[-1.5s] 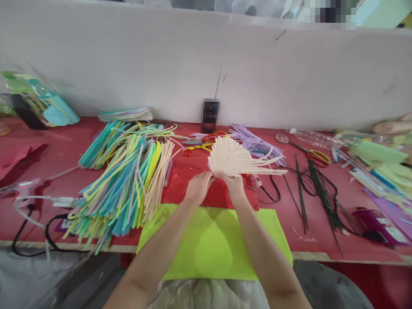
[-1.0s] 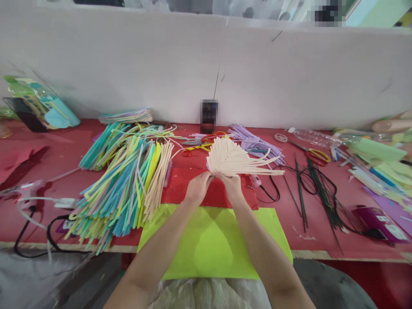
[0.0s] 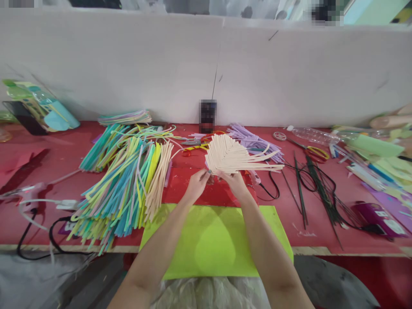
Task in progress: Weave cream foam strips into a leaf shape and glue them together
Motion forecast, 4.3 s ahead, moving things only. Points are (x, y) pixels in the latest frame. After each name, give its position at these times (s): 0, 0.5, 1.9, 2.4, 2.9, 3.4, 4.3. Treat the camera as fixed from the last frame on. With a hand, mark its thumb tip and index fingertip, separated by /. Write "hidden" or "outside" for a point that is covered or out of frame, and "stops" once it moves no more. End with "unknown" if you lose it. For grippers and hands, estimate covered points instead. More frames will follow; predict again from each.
left hand: (212, 171)/(211, 177) (212, 175)/(208, 175) (215, 179)/(214, 179) (214, 182)/(213, 180) (215, 181)/(213, 180) (215, 177)/(213, 176) (214, 173)/(211, 175)
right hand: (217, 173)/(217, 172) (216, 177)/(216, 175) (216, 178)/(216, 173) (214, 181)/(216, 176) (215, 181)/(215, 176) (217, 171)/(218, 171) (222, 167)/(221, 163)

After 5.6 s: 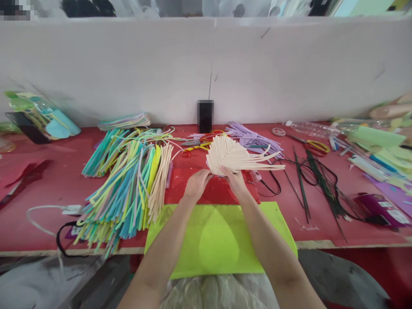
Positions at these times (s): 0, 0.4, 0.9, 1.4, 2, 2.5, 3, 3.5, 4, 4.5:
cream woven leaf with lilac back: (227, 155) (227, 156) (226, 155) (225, 156) (216, 160) (208, 165) (210, 177) stops
left hand: (212, 176)/(213, 175) (210, 177)/(212, 176) (210, 177)/(212, 177) (211, 176)/(212, 176) (207, 168)/(205, 165) (200, 167)/(197, 163) (199, 177)/(195, 174) (196, 175)/(188, 163) stops
right hand: (220, 168)/(222, 161) (220, 168)/(222, 160) (219, 168)/(220, 162) (217, 170)/(217, 163) (212, 177)/(213, 166) (220, 168)/(219, 165) (224, 173)/(226, 167) (225, 174)/(225, 177) (223, 175)/(224, 180) (224, 179)/(225, 183)

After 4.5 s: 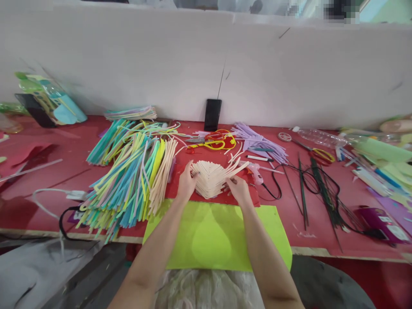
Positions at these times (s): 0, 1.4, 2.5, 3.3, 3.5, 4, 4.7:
cream woven leaf with lilac back: (210, 178) (209, 180) (209, 180) (209, 181) (209, 181) (209, 179) (208, 169)
left hand: (197, 174)/(193, 161) (214, 187)/(212, 172) (214, 186)/(212, 172) (195, 175)/(199, 165) (191, 173)/(192, 167) (196, 171)/(194, 162) (193, 168)/(185, 157)
right hand: (226, 179)/(227, 182) (255, 172)/(259, 175) (261, 173)/(264, 176) (247, 171)/(247, 174) (226, 177)/(225, 179) (226, 177)/(225, 180) (224, 177)/(223, 176)

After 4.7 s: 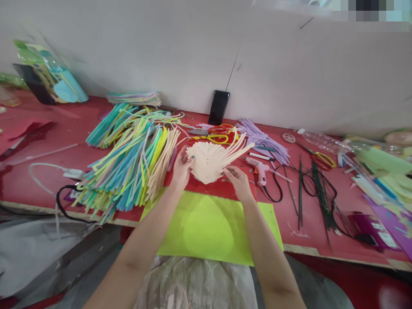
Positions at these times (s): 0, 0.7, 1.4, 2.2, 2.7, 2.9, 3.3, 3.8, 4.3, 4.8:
left hand: (195, 159)/(187, 147) (202, 162)/(202, 158) (202, 162)/(202, 158) (203, 163)/(203, 159) (204, 162)/(203, 158) (205, 163)/(204, 158) (209, 167)/(208, 162) (208, 165)/(207, 163) stops
right hand: (225, 170)/(224, 169) (233, 166)/(228, 170) (230, 169)/(227, 171) (229, 170)/(229, 172) (234, 167)/(228, 170) (230, 169)/(226, 169) (231, 168)/(227, 167) (225, 171)/(223, 172) (215, 180)/(213, 175) (220, 174)/(217, 169)

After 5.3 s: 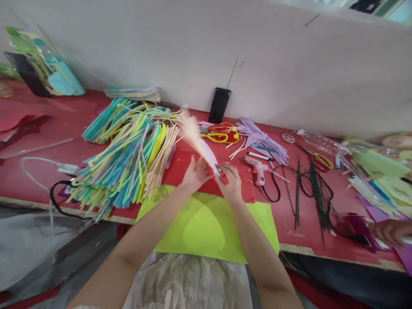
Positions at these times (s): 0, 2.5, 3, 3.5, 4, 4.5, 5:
cream woven leaf with lilac back: (203, 149) (203, 160) (204, 162) (202, 158) (205, 157) (224, 152) (210, 159)
left hand: (198, 156)/(207, 156) (193, 160)/(196, 160) (195, 161)/(198, 162) (196, 155)/(200, 154) (198, 158)/(203, 154) (200, 157)/(201, 153) (202, 159)/(200, 157)
right hand: (215, 174)/(214, 168) (236, 165)/(227, 168) (223, 170)/(224, 163) (201, 185)/(201, 165) (208, 181)/(205, 162) (226, 169)/(225, 161) (222, 170)/(218, 167)

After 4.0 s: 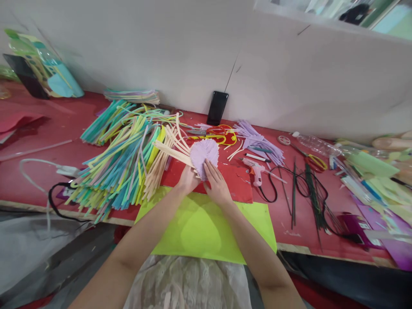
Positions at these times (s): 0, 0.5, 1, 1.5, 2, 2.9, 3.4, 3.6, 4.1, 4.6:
cream woven leaf with lilac back: (203, 158) (222, 153) (209, 161) (209, 163) (207, 165) (205, 170) stops
left hand: (197, 159)/(202, 156) (199, 158)/(200, 154) (201, 160)/(199, 158) (199, 160)/(194, 155) (195, 163)/(189, 153) (197, 166)/(195, 154) (209, 180)/(214, 170) (210, 180)/(214, 171) (206, 175)/(211, 167) (194, 168)/(200, 160)
right hand: (207, 182)/(204, 164) (225, 170)/(223, 162) (221, 171)/(217, 168) (223, 169)/(223, 170) (220, 170)/(221, 171) (218, 172)/(219, 178) (231, 150)/(229, 151) (229, 147)/(226, 148) (240, 137)/(239, 136) (219, 180)/(217, 181)

